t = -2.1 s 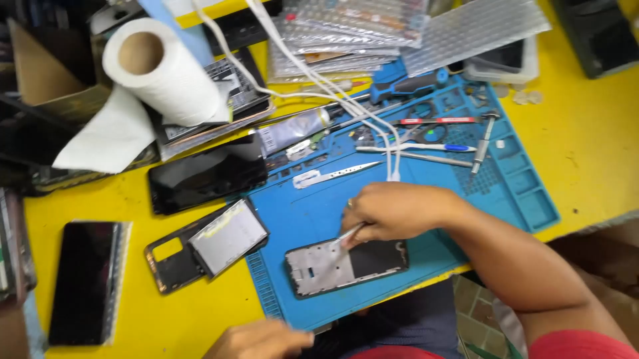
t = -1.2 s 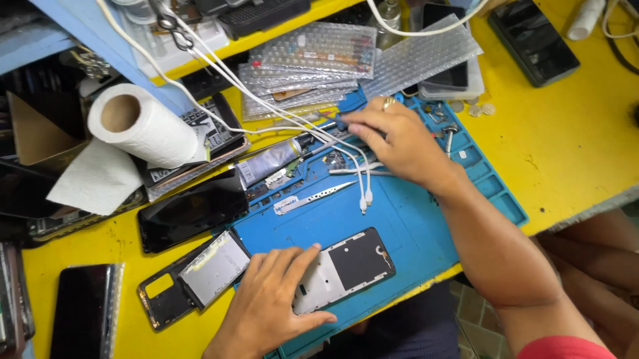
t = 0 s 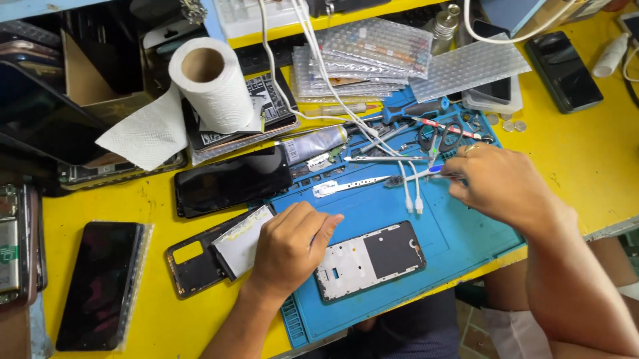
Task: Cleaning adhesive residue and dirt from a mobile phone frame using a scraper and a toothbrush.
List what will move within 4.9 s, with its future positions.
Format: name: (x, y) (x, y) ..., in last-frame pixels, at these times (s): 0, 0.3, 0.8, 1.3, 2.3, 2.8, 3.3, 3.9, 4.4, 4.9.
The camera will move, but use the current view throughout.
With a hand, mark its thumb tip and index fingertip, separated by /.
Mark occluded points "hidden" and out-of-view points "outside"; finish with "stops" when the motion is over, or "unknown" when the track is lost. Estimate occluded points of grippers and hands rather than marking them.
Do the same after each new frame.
silver scraper knife: (384, 159) (384, 159) (384, 159) (430, 180) (414, 190) (367, 180) (410, 257) (398, 280) stops
blue and white toothbrush: (419, 175) (410, 166) (396, 161) (380, 157) stops
black-handled scissors: (427, 138) (427, 138) (417, 143) (400, 157) stops
thin red-labelled tool: (449, 129) (439, 122) (451, 133) (446, 145) stops
white charging cable: (364, 130) (364, 130) (364, 130) (364, 130) (364, 130) (369, 138) (353, 179) stops
white charging cable: (389, 148) (389, 148) (389, 148) (389, 148) (389, 148) (381, 142) (378, 173) stops
left hand: (340, 219)/(322, 233) (329, 214)/(329, 210) (335, 217)/(334, 213) (344, 223)/(333, 228) (335, 217)/(317, 229) (358, 301)/(350, 246) (363, 313)/(345, 253) (342, 299)/(331, 261) (343, 306)/(328, 258) (344, 305)/(328, 257)
right hand: (455, 185)/(446, 177) (443, 168)/(435, 166) (441, 173)/(412, 160) (423, 187)/(425, 195) (419, 194)/(406, 189) (375, 176)/(376, 172) (404, 257)/(386, 253) (361, 297)/(353, 287) (360, 296)/(352, 288) (358, 289)/(351, 283)

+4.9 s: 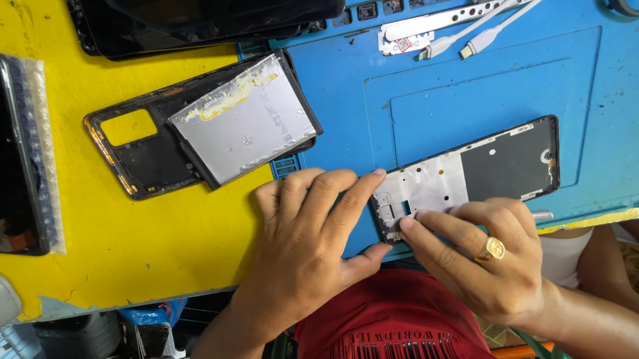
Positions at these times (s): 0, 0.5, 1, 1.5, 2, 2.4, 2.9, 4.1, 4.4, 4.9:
silver scraper knife: (474, 222) (472, 219) (472, 215) (472, 215) (471, 199) (470, 201) (468, 198) (461, 189) (465, 190) (502, 200)
left hand: (385, 244)/(378, 176) (383, 248)/(378, 176) (382, 252)/(378, 177) (384, 251)/(379, 176) (407, 266)/(397, 230) (395, 260)/(407, 238) (395, 254)/(404, 236) (398, 252)/(407, 239) (398, 253)/(407, 239) (393, 257)/(393, 253)
right hand: (416, 231)/(407, 221) (414, 228)/(406, 220) (415, 228)/(406, 218) (415, 226)/(407, 217) (404, 208)/(400, 195) (404, 213)/(402, 199) (403, 215)/(400, 199) (400, 191)/(398, 177) (401, 186)/(404, 178) (433, 203)/(438, 189)

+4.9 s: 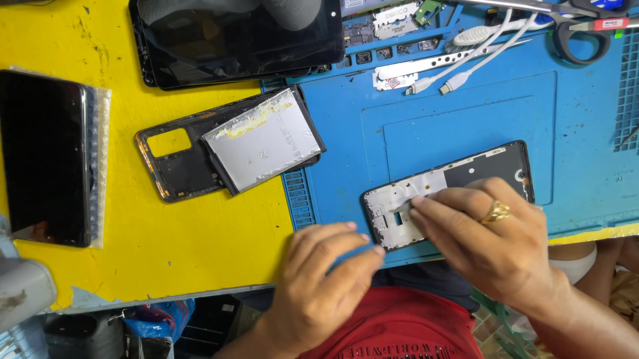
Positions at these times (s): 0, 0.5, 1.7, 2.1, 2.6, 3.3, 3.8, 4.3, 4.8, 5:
phone frame: (447, 194) (458, 201) (446, 195) (445, 196) (446, 196) (445, 199) (447, 199) (447, 200) (427, 212) (416, 202)
silver scraper knife: (469, 207) (484, 214) (444, 231) (451, 237) (451, 236) (446, 226) (448, 217) (603, 164) (563, 230) (497, 250)
left hand: (380, 257)/(379, 252) (374, 215)/(371, 224) (363, 215)/(381, 212) (370, 221)/(385, 211) (370, 220)/(385, 211) (368, 218)/(384, 211) (370, 221)/(384, 213) (444, 248)/(438, 160) (449, 204)/(456, 206) (432, 207)/(463, 185)
right hand: (414, 210)/(417, 197) (433, 217)/(430, 205) (402, 238)/(394, 223) (404, 245)/(397, 236) (415, 253)/(395, 237) (412, 255)/(399, 242) (407, 250)/(399, 242) (547, 148)/(546, 142) (536, 247)/(504, 235) (475, 265)/(443, 252)

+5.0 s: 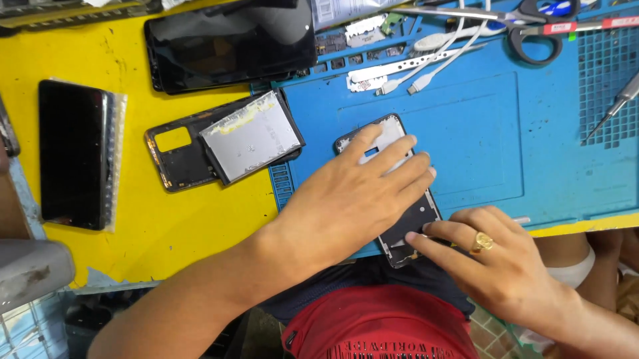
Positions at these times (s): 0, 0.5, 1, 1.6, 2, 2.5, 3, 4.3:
silver scraper knife: (461, 232) (448, 227) (450, 228) (448, 219) (449, 222) (443, 207) (443, 209) (429, 181)
left hand: (401, 193)/(429, 173) (388, 252)/(382, 196) (391, 248)/(384, 195) (392, 247)/(383, 195) (393, 248)/(383, 194) (393, 246)/(383, 190) (393, 242)/(383, 188) (408, 257)/(398, 226)
right hand: (442, 247)/(413, 235) (407, 247)/(400, 234) (407, 246)/(401, 234) (404, 236)/(399, 225) (408, 243)/(399, 229) (399, 224)/(393, 213) (399, 229)/(392, 215) (390, 205)/(380, 187)

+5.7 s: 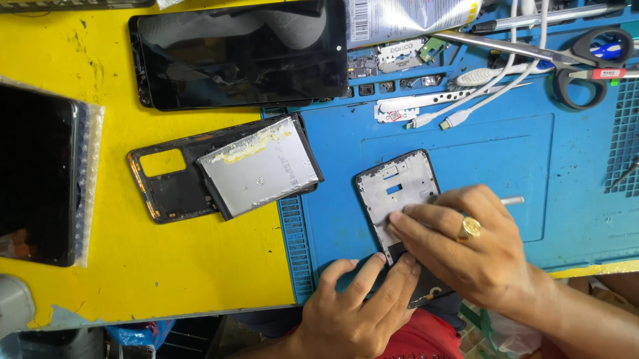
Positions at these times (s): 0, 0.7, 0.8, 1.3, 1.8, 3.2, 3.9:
phone frame: (409, 231) (409, 230) (411, 231) (410, 232) (411, 232) (412, 236) (376, 263)
silver scraper knife: (451, 212) (442, 187) (444, 193) (437, 176) (437, 171) (553, 224) (505, 259)
left hand: (418, 298)/(417, 267) (413, 289)/(417, 272) (415, 288)/(417, 271) (416, 286)/(416, 272) (417, 286)/(419, 272) (449, 239)/(454, 245) (381, 241)/(334, 156)
right hand: (397, 232)/(396, 214) (390, 208)/(383, 192) (395, 212)/(387, 195) (383, 194)/(378, 179) (376, 186)/(376, 174) (525, 220)/(517, 202) (450, 272)/(447, 257)

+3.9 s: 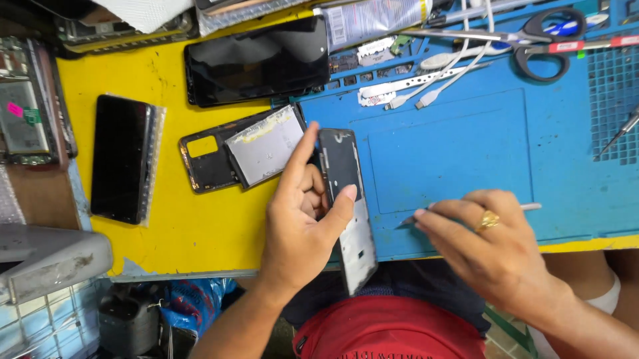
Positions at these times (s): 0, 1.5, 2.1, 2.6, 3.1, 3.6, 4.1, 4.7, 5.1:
phone frame: (348, 209) (367, 193) (374, 196) (377, 201) (381, 203) (384, 200) (383, 200) (383, 204) (384, 205)
silver scraper knife: (471, 213) (469, 234) (469, 232) (464, 215) (464, 214) (457, 183) (453, 165) (444, 126) (460, 210)
left hand: (351, 191)/(313, 125) (362, 182)/(324, 130) (371, 185)/(332, 132) (367, 188)/(337, 134) (378, 196)/(349, 134) stops
right hand: (425, 229)/(419, 214) (420, 247)/(418, 234) (424, 241)/(416, 231) (420, 221)/(412, 214) (423, 223)/(415, 214) (409, 194)/(406, 182) (410, 179)/(402, 165) (401, 137)/(392, 124) (411, 220)/(411, 206)

